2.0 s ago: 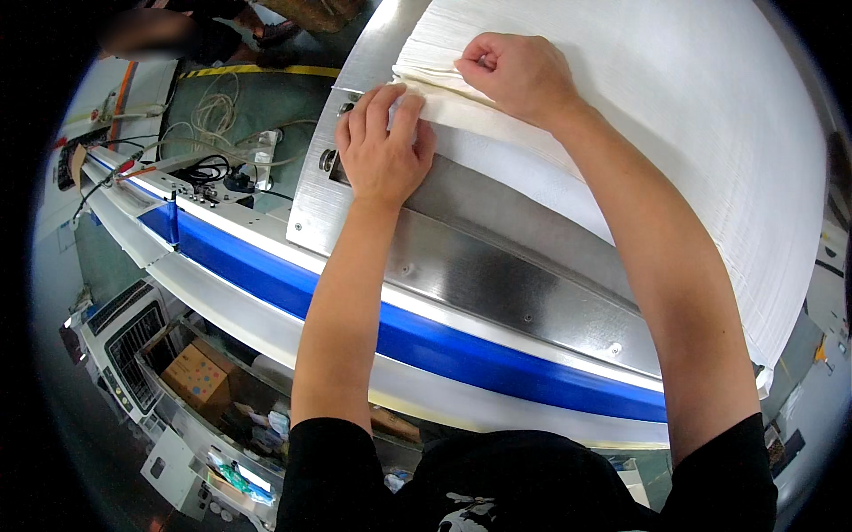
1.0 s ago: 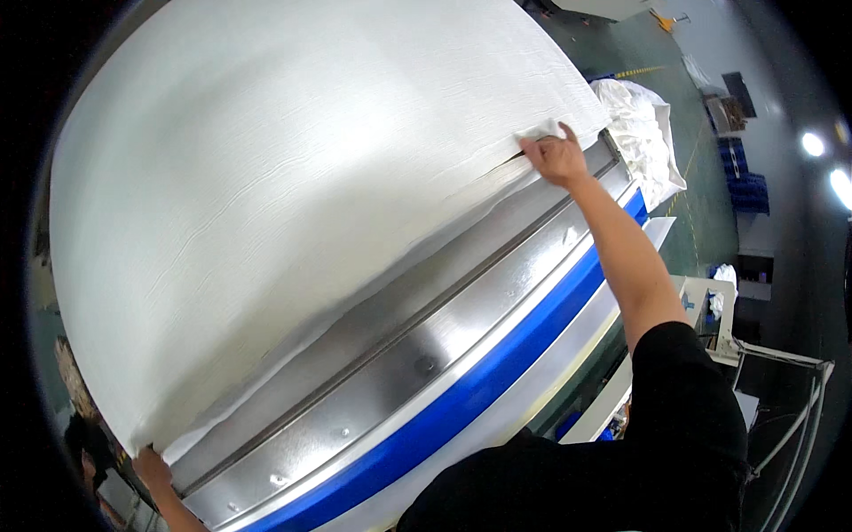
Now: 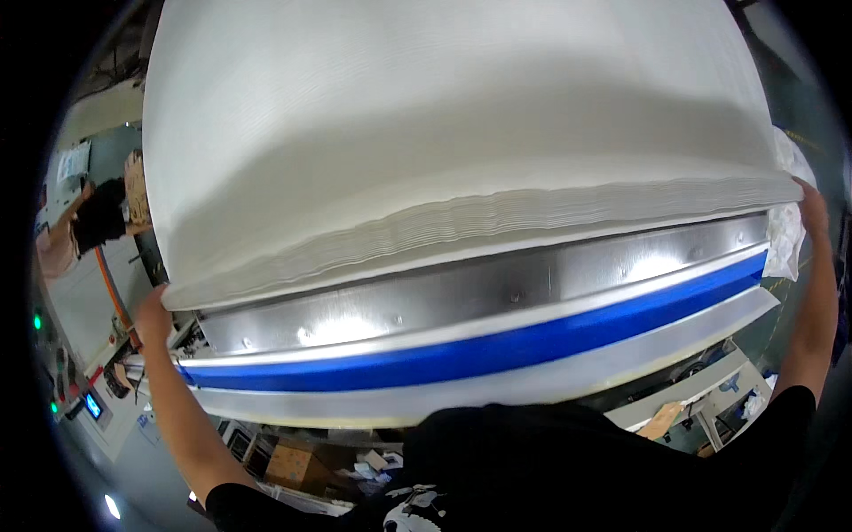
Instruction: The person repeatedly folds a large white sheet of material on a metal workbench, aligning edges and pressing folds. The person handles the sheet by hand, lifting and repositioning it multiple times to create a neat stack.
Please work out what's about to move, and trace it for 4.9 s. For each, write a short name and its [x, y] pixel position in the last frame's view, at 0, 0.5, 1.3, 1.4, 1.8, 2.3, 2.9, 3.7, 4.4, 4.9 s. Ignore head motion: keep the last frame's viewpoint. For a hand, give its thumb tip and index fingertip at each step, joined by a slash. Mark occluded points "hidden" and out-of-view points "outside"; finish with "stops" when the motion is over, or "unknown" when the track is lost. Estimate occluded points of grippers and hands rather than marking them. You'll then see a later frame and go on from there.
bundle of folded white sheets: [479, 223] [499, 349] [465, 355] [487, 351] [488, 332] [488, 332] [488, 332] [488, 332] [488, 332] hidden
left hand: [161, 301]/[162, 287] [230, 394]/[233, 390] [220, 364]/[216, 360] [226, 354]/[217, 343] [254, 339]/[249, 334] [240, 296]/[226, 290] [255, 280]/[239, 271] [206, 270]/[183, 265] [206, 266]/[191, 257] [209, 275]/[196, 269]
right hand: [801, 193]/[795, 175] [774, 280]/[768, 269] [763, 299]/[762, 293] [744, 309]/[746, 303] [704, 308]/[703, 289] [650, 271]/[655, 270] [210, 250]/[216, 239] [191, 232]/[194, 223] stops

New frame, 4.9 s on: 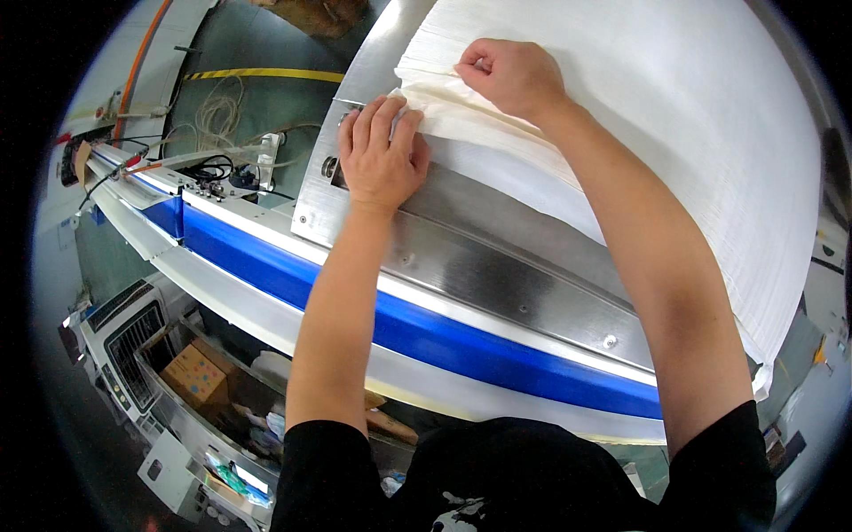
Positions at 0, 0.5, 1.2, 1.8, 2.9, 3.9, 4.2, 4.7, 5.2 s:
bundle of folded white sheets: [549, 162] [643, 246] [685, 290] [686, 296] [582, 397] [394, 299] stops
left hand: [413, 134]/[416, 112] [380, 136]/[412, 100] [314, 95]/[304, 97] [316, 112]/[322, 105] [292, 301]/[285, 297] [313, 264]/[305, 248] [382, 244]/[376, 224] [461, 200]/[454, 172] [469, 205]/[461, 175]
right hand: [462, 68]/[470, 66] [676, 247]/[672, 258] [754, 340]/[748, 346] [756, 370]/[756, 360] [709, 425]/[709, 425] [686, 409]/[691, 402] [686, 394]/[685, 393] [627, 274]/[626, 269] [454, 75]/[462, 72]

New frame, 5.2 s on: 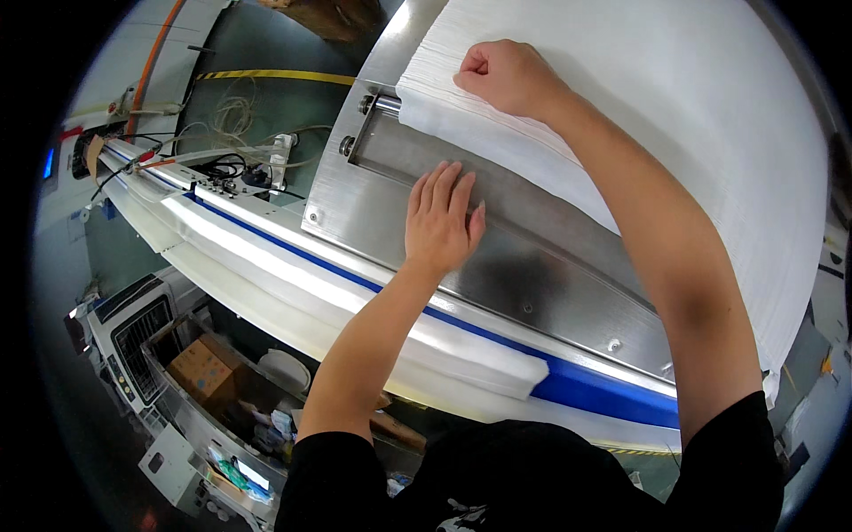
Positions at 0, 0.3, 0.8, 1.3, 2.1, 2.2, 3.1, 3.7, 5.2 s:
bundle of folded white sheets: hidden hidden [545, 149] [546, 150] [542, 169] [546, 169] [689, 288] [692, 299] [757, 418]
left hand: [477, 205]/[470, 175] [455, 168]/[446, 130] [432, 120]/[438, 89] [438, 116]/[439, 90] [423, 144]/[422, 125] [423, 145]/[424, 128] [349, 100]/[355, 92] [310, 114]/[310, 109] [577, 318]/[572, 290]
right hand: [464, 78]/[472, 75] [469, 75]/[478, 73] [473, 69]/[477, 67] [469, 69]/[480, 66] [465, 70]/[477, 69] [462, 71]/[474, 69] [763, 335]/[750, 349] [758, 370]/[758, 364] [736, 469]/[738, 462]

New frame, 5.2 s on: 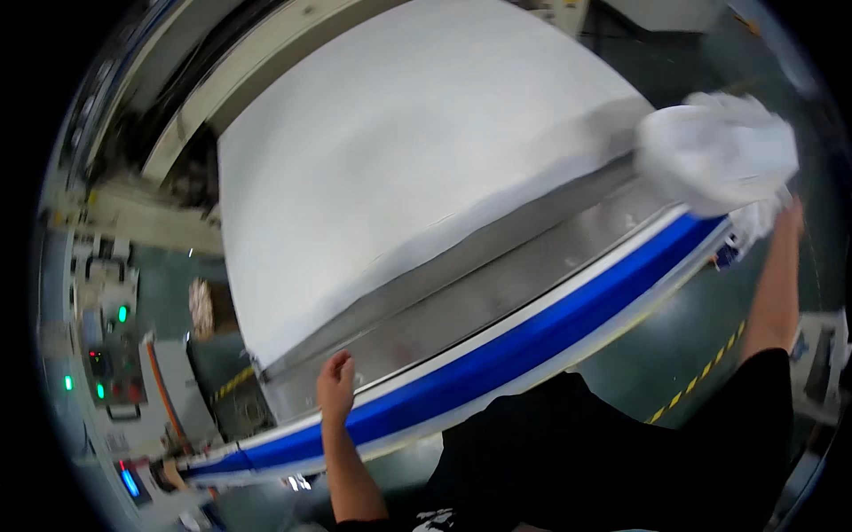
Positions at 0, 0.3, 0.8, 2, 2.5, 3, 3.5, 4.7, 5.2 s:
bundle of folded white sheets: hidden hidden hidden [340, 300] [347, 303] [348, 306] [344, 301] [383, 301] [433, 287]
left hand: [351, 363]/[347, 354] [357, 370]/[353, 365] [319, 359]/[306, 354] [279, 346]/[268, 336] [282, 354]/[272, 347] [279, 351]/[268, 345] [279, 349]/[268, 341] [282, 365]/[274, 352] [276, 361]/[278, 351]
right hand: [767, 202]/[761, 197] [627, 223]/[625, 227] [333, 321]/[337, 317] [265, 317]/[269, 314] [265, 318]/[268, 314] [272, 330]/[277, 326] [273, 324]/[278, 322] [269, 338]/[269, 334] [481, 203]/[507, 213]

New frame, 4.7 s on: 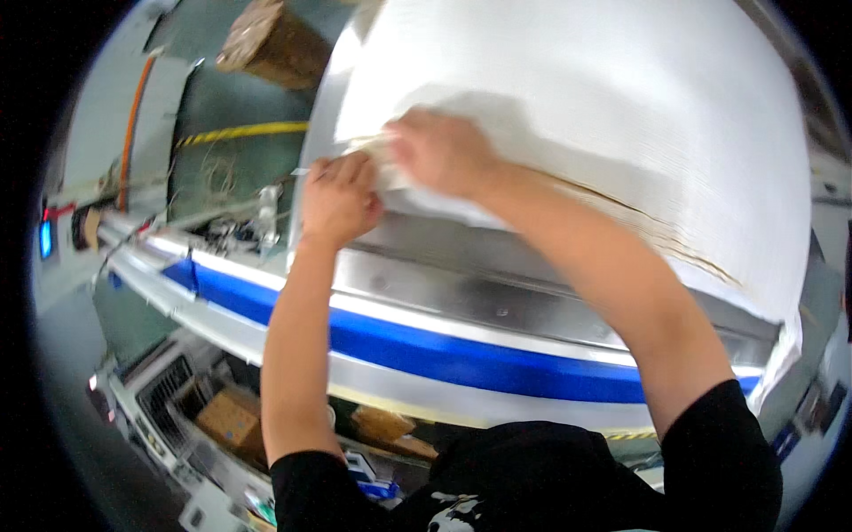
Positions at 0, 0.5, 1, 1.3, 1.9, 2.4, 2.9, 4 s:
bundle of folded white sheets: [546, 206] [593, 237] [629, 255] [632, 265] [664, 278] [587, 388] [543, 385] [491, 353]
left hand: [366, 195]/[369, 166] [350, 176]/[360, 159] [283, 164]/[283, 160] [272, 181]/[273, 164] [243, 166]/[263, 143] [294, 344]/[295, 339] [279, 315]/[271, 308] [357, 262]/[344, 244]
right hand: [395, 149]/[396, 140] [723, 257]/[717, 276] [771, 294]/[766, 304] [776, 320]/[774, 312] [801, 345]/[802, 334] [759, 400]/[757, 392] [743, 406]/[743, 404] [702, 389]/[708, 384]

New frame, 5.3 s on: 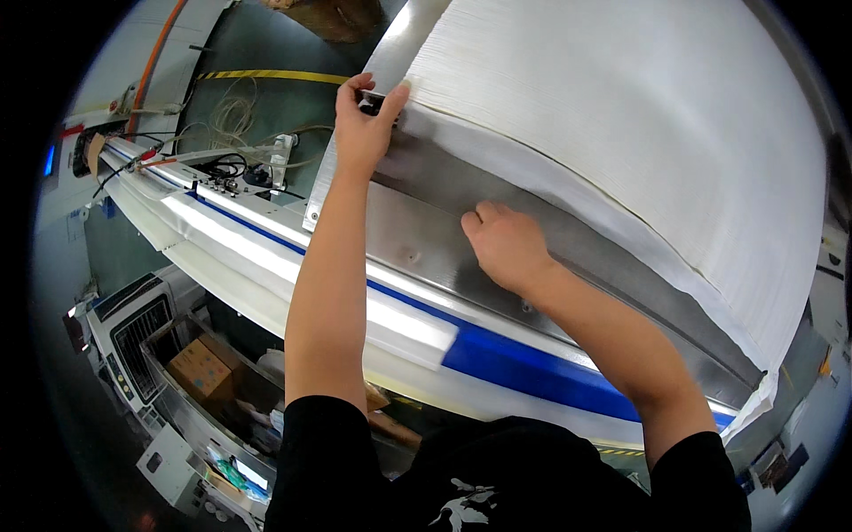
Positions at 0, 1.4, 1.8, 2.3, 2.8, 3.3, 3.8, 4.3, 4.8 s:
bundle of folded white sheets: hidden [529, 156] [533, 151] [536, 160] [637, 248] [684, 289] [689, 302] [722, 330] [615, 406]
left hand: [407, 88]/[369, 79] [401, 94]/[363, 73] [426, 124]/[434, 91] [421, 142]/[422, 119] [386, 153]/[415, 114] [336, 109]/[340, 98] [291, 117]/[298, 100] [280, 100]/[306, 79] [288, 305]/[292, 296]
right hand: [484, 239]/[481, 232] [465, 87]/[469, 85] [464, 80]/[471, 78] [463, 79]/[473, 78] [666, 249]/[665, 260] [760, 337]/[749, 343] [754, 370]/[755, 360] [777, 396]/[780, 385] [728, 437]/[726, 429]

